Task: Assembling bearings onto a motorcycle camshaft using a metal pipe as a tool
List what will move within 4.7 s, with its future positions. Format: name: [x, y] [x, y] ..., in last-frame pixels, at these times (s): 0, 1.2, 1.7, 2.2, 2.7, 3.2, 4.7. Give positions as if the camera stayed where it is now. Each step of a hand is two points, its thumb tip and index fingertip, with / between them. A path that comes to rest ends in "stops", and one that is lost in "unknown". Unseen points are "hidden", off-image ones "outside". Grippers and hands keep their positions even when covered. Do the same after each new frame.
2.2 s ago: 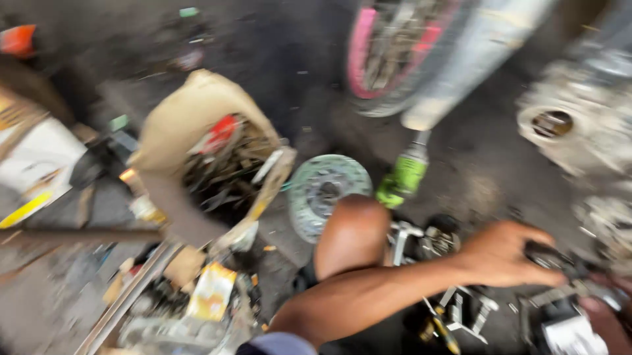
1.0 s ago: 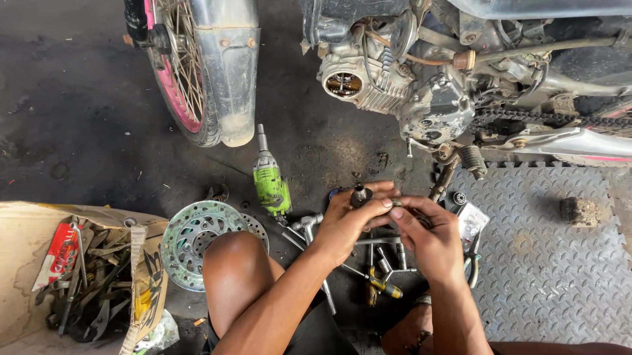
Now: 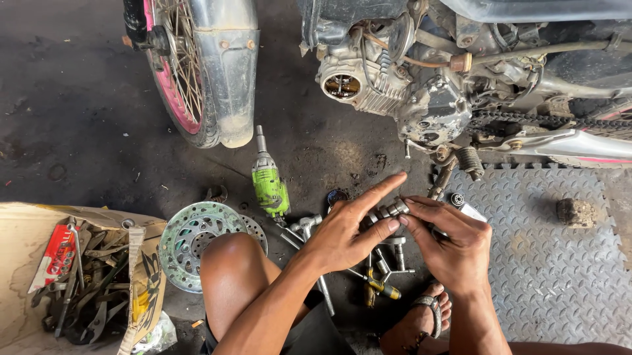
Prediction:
steel camshaft: [383, 213] [386, 219] [376, 208] [382, 192] [390, 200] [390, 220] [381, 221]
large ball bearing: hidden hidden hidden [382, 258] [436, 233] [420, 226] [435, 221]
small bearing ring: [401, 206] [397, 211] [384, 186] [382, 186] [367, 195] hidden hidden
left hand: [395, 222]/[404, 175] [396, 222]/[405, 201] [379, 195]/[389, 178] [395, 202]/[390, 177] [399, 199]/[383, 190] [414, 235]/[395, 230] [401, 221]/[398, 209]
right hand: [403, 219]/[407, 206] [408, 219]/[406, 208] [401, 203]/[396, 184] [375, 247]/[375, 243] [410, 217]/[416, 201] [407, 246]/[413, 226] [421, 233]/[421, 205]

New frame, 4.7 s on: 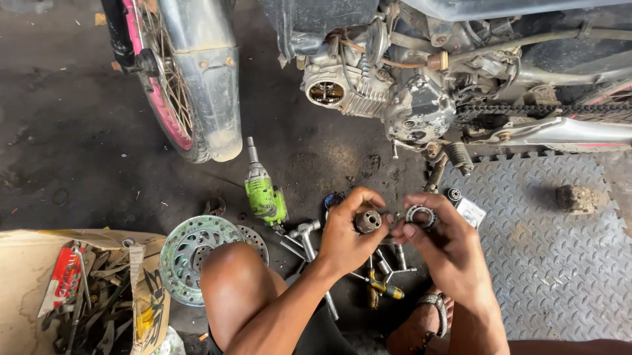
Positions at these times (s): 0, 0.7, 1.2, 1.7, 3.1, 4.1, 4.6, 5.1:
steel camshaft: [368, 222] [373, 238] [380, 245] [351, 208] [334, 196] [348, 214] [373, 234] [375, 245]
large ball bearing: [420, 218] [377, 240] [383, 246] [354, 205] [337, 183] [355, 208] [375, 231] [378, 243]
silver socket wrench: hidden hidden hidden hidden hidden hidden [394, 210] [368, 233]
left hand: [388, 221]/[383, 209] [390, 250]/[391, 190] [385, 246]/[394, 203] [368, 212]/[366, 175] [365, 203]/[352, 173] [383, 231]/[366, 217] [379, 235]/[398, 216] [398, 264]/[400, 245]
right hand: [407, 231]/[406, 203] [375, 232]/[370, 222] [369, 280]/[366, 228] [356, 226]/[339, 189] [378, 181]/[378, 193] [392, 218]/[387, 235] [411, 227]/[399, 200] [395, 239]/[371, 216]

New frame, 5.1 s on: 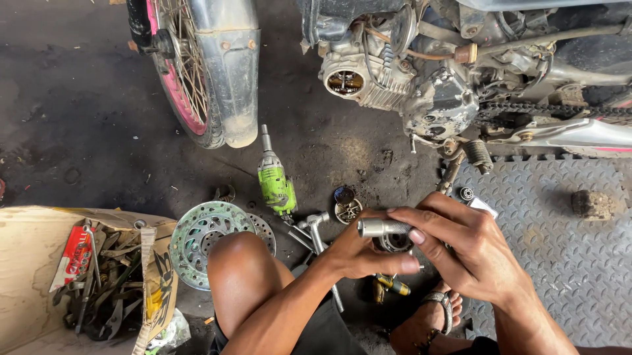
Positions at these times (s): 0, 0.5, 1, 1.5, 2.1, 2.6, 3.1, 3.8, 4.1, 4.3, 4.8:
steel camshaft: [393, 240] [393, 237] [394, 241] [395, 236] [393, 240] [381, 197] [385, 216] [392, 215] [395, 222] stops
large ball bearing: [396, 239] [394, 236] [396, 241] [397, 234] [394, 239] [386, 187] [387, 213] [394, 213] [397, 221] stops
silver socket wrench: [388, 228] [399, 224] [385, 233] [398, 242] [385, 245] [467, 215] [450, 224] [410, 214] [412, 214] [416, 215] [406, 221]
left hand: [417, 260]/[419, 241] [424, 246]/[425, 231] [419, 247]/[406, 248] [421, 256]/[414, 246] [422, 256]/[405, 244] [399, 205]/[381, 174] [412, 219]/[395, 222] [416, 223]/[410, 223] [412, 226]/[405, 230] stops
right hand: [417, 235]/[392, 211] [430, 232]/[410, 205] [419, 238]/[391, 214] [428, 251]/[407, 223] [419, 252]/[400, 234] [456, 222]/[451, 206] [440, 237]/[448, 203] [413, 197]/[407, 191] [415, 195]/[407, 188] [416, 195]/[408, 186] [416, 200]/[405, 190]

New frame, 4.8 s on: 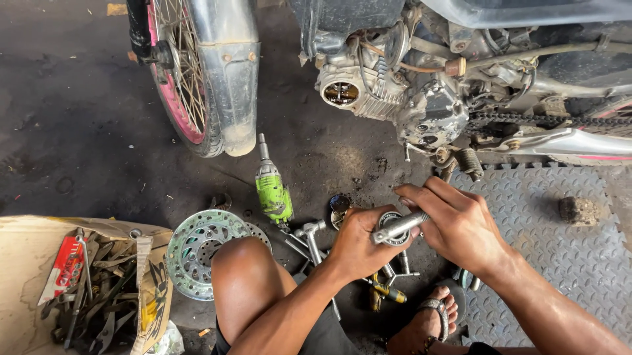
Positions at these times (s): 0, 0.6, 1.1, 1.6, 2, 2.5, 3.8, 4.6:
steel camshaft: [392, 230] [390, 230] [393, 233] [393, 236] [395, 234] [323, 195] [342, 203] [378, 218]
large ball bearing: [394, 229] [392, 229] [396, 232] [396, 235] [398, 233] [326, 188] [343, 202] [378, 212]
silver socket wrench: [403, 226] [429, 225] [403, 231] [402, 231] [405, 232] [373, 237] hidden hidden
long metal pipe: [334, 303] [334, 303] [334, 303] [334, 303] [334, 303] [334, 303] [329, 293] [399, 236]
left hand: [411, 234]/[404, 239] [411, 239]/[400, 242] [413, 238]/[402, 245] [415, 242]/[399, 249] [420, 242]/[412, 244] [340, 201]/[331, 166] [372, 203]/[352, 217] [401, 229]/[375, 239]
right hand: [412, 206]/[401, 196] [416, 199]/[405, 189] [421, 203]/[406, 192] [419, 203]/[403, 191] [431, 212]/[406, 189] [379, 254]/[387, 253] [364, 275]/[340, 269] [470, 215]/[489, 207]

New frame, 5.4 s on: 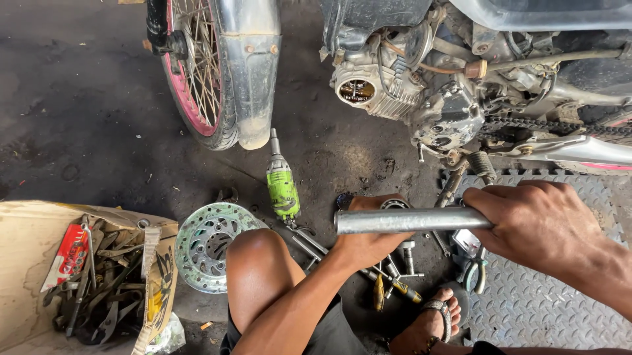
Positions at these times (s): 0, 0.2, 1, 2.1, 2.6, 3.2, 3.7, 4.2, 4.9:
steel camshaft: [394, 212] [394, 219] [394, 221] [396, 220] [390, 206] [393, 208] [397, 214] [400, 222] [409, 246]
large ball bearing: [395, 206] [396, 224] [394, 221] [395, 221] [391, 205] [394, 208] [397, 214] [400, 227] [411, 246]
long metal pipe: [436, 219] [437, 209] [459, 227] [504, 235] [598, 170] [572, 216] [486, 242] [482, 235] [522, 260]
left hand: [422, 227]/[414, 227] [423, 225]/[415, 186] [421, 229]/[414, 229] [420, 227]/[407, 202] [421, 204]/[408, 213] [424, 205]/[417, 203] [421, 220]/[410, 207] [424, 238]/[428, 216] [427, 287]/[449, 240]
right hand: [469, 223]/[485, 210] [481, 211]/[494, 205] [473, 218]/[480, 213] [479, 214]/[482, 215] [497, 199]/[525, 221] [501, 208]/[497, 183] [483, 213]/[477, 220] [487, 213]/[478, 219] [481, 214]/[473, 209]

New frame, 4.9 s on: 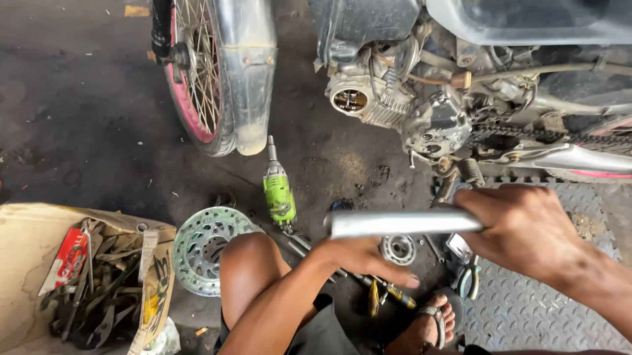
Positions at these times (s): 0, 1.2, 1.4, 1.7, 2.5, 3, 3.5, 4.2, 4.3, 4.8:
steel camshaft: [396, 248] [378, 190] [369, 193] [373, 186] [381, 196] [375, 203] [381, 207] [386, 223] [383, 220] [388, 229]
large ball bearing: [398, 248] [383, 177] [374, 186] [377, 181] [382, 193] [376, 201] [386, 204] [387, 223] [386, 220] [393, 228]
long metal pipe: [425, 221] [465, 195] [471, 187] [513, 131] [625, 104] [608, 112] [586, 148] [395, 200] [394, 199] [404, 167]
left hand: [412, 286]/[435, 243] [400, 209]/[398, 192] [399, 201]/[390, 192] [387, 190]/[379, 189] [405, 198]/[391, 211] [399, 212]/[383, 219] [401, 219]/[391, 222] [396, 233]/[399, 228] [399, 224]/[391, 226] [410, 240]/[388, 232]
right hand: [464, 217]/[457, 213] [473, 233]/[489, 233] [488, 231]/[493, 227] [489, 223]/[482, 210] [543, 166]/[564, 157] [529, 165]/[544, 163] [521, 200]/[517, 182] [397, 244]/[410, 215] [399, 233]/[412, 224] [402, 228]/[407, 234]

